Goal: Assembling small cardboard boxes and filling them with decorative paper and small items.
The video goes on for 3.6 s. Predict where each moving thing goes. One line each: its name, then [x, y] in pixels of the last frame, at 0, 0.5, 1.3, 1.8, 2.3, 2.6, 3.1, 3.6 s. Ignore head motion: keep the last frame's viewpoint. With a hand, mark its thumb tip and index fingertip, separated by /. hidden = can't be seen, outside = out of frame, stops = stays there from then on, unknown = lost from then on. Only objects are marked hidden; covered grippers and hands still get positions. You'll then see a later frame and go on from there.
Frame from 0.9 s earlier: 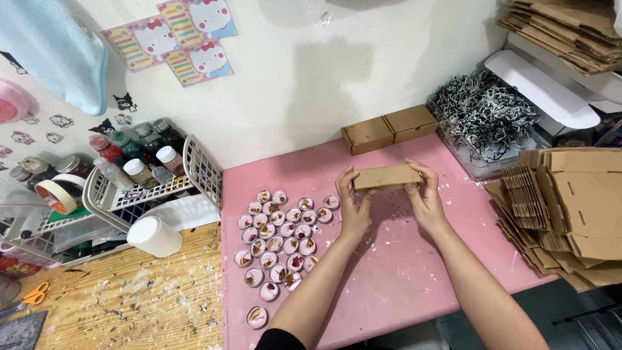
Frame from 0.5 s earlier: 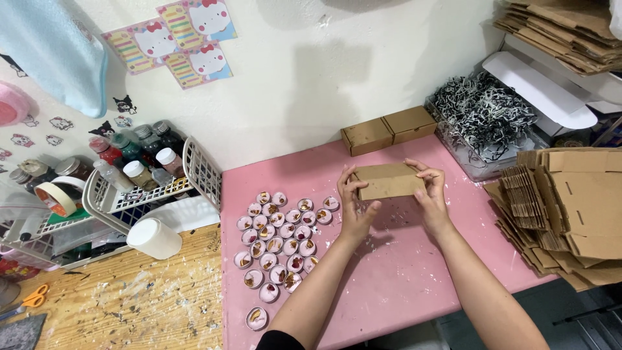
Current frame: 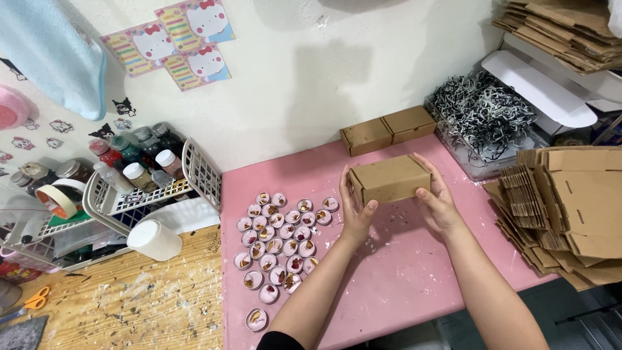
small brown cardboard box: [390, 179] [399, 182] [394, 187] [391, 185] [328, 164] [315, 162] [323, 150] [321, 148]
left hand: [377, 202]/[345, 166] [392, 215]/[362, 169] [385, 212]/[362, 178] [380, 211]/[368, 185] [316, 175]/[313, 167] [297, 177]/[301, 178] [307, 167]/[309, 152] [325, 164]/[309, 144]
right hand: [417, 192]/[417, 156] [434, 173]/[427, 154] [417, 181]/[416, 172] [418, 178]/[418, 173] [351, 183]/[347, 158] [340, 174]/[330, 154] [340, 163]/[340, 140] [364, 159]/[369, 130]

